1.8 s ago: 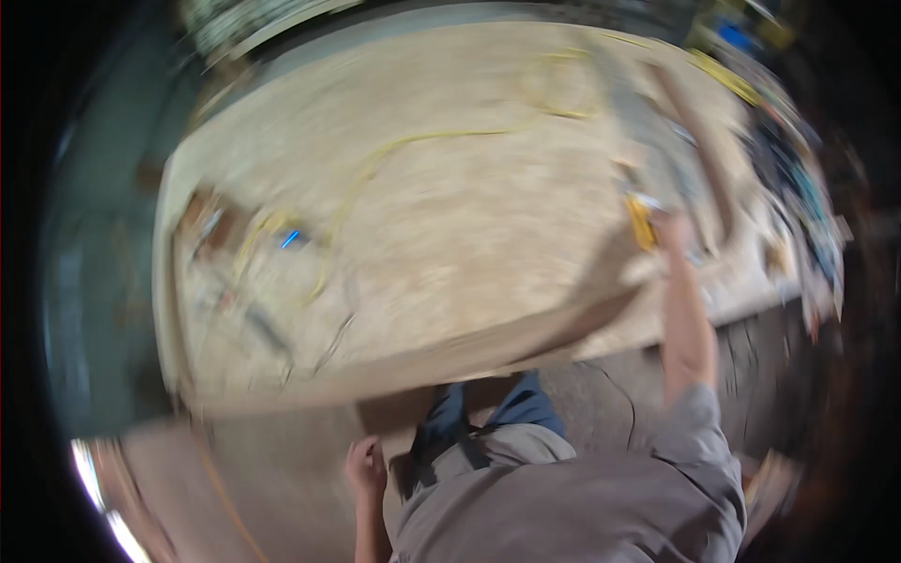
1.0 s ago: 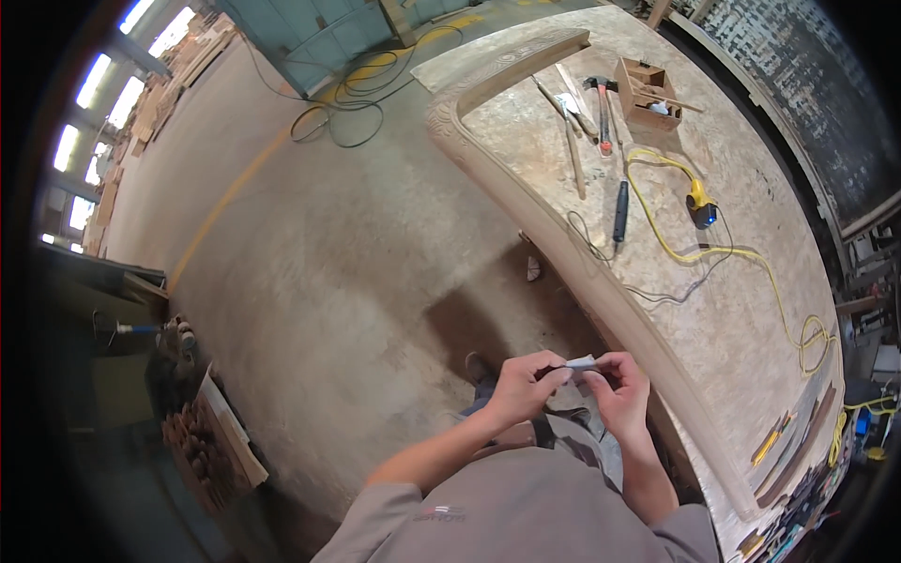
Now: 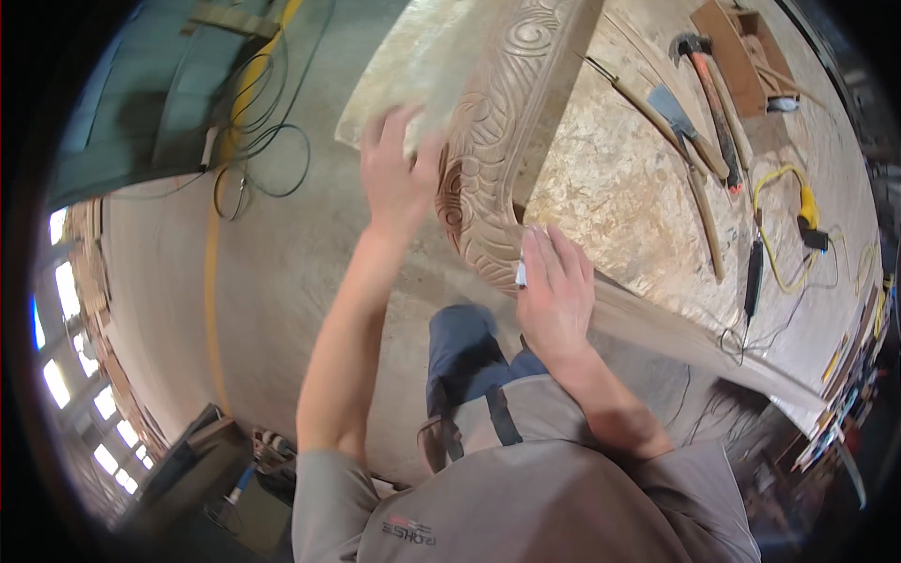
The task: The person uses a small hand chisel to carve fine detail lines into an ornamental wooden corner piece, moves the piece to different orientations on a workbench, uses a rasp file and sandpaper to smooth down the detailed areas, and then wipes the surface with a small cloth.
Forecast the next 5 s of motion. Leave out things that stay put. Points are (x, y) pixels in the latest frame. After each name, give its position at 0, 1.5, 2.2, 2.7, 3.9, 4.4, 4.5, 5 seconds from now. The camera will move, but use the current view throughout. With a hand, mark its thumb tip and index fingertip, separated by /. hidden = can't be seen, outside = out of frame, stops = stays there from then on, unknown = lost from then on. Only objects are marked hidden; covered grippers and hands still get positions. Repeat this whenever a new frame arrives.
folded gray-white sandpaper: (524, 272) (513, 248) (494, 219) (510, 232) (524, 253) (505, 221) stops
left hand: (439, 133)/(427, 107) (519, 101)/(542, 65) stops
right hand: (535, 270)/(532, 235) (518, 249)/(526, 220) (506, 239)/(515, 205) (516, 249)/(523, 210) (520, 264)/(518, 231) (513, 237)/(520, 207) (512, 238)/(519, 210) (516, 236)/(520, 215)

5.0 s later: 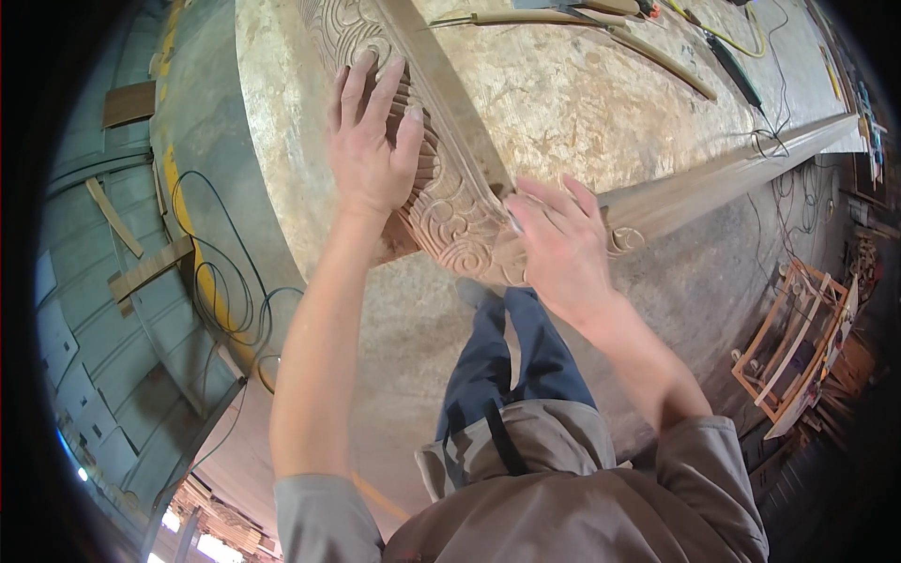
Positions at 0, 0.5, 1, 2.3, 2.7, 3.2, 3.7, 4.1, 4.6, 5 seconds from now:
folded gray-white sandpaper: (515, 222) (520, 225) (528, 231) (513, 217) (539, 239) (568, 229) (553, 224) (543, 209) (533, 199) (554, 218)
right hand: (535, 226)/(522, 206) (531, 223)/(519, 204) (539, 223)/(524, 204) (531, 221)/(520, 205) (540, 225)/(527, 202) (573, 234)/(581, 207) (546, 217)/(548, 204) (536, 211)/(547, 204) (524, 207)/(539, 194) (527, 210)/(544, 199)

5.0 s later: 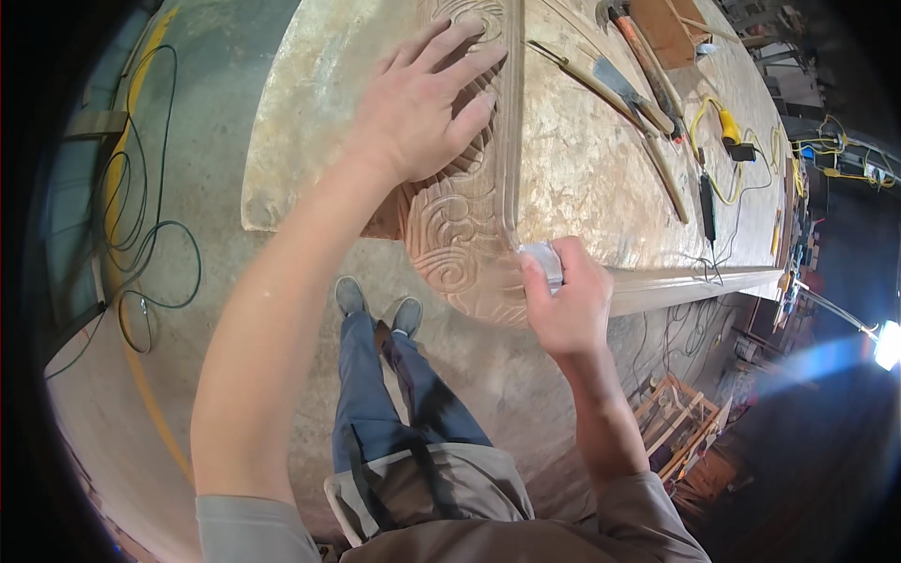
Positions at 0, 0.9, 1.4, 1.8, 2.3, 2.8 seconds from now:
folded gray-white sandpaper: (543, 263) (535, 234) (530, 220) (551, 162) (612, 143) (612, 143)
left hand: (483, 92)/(501, 44) (487, 94)/(502, 47) (488, 94)/(499, 43) (468, 91)/(489, 46) (440, 82)/(459, 43) (618, 257)/(644, 229)
right hand: (522, 246)/(540, 242) (526, 240)/(543, 242) (519, 233)/(534, 233) (544, 154)/(559, 152) (605, 376)/(602, 379) (635, 391)/(629, 401)

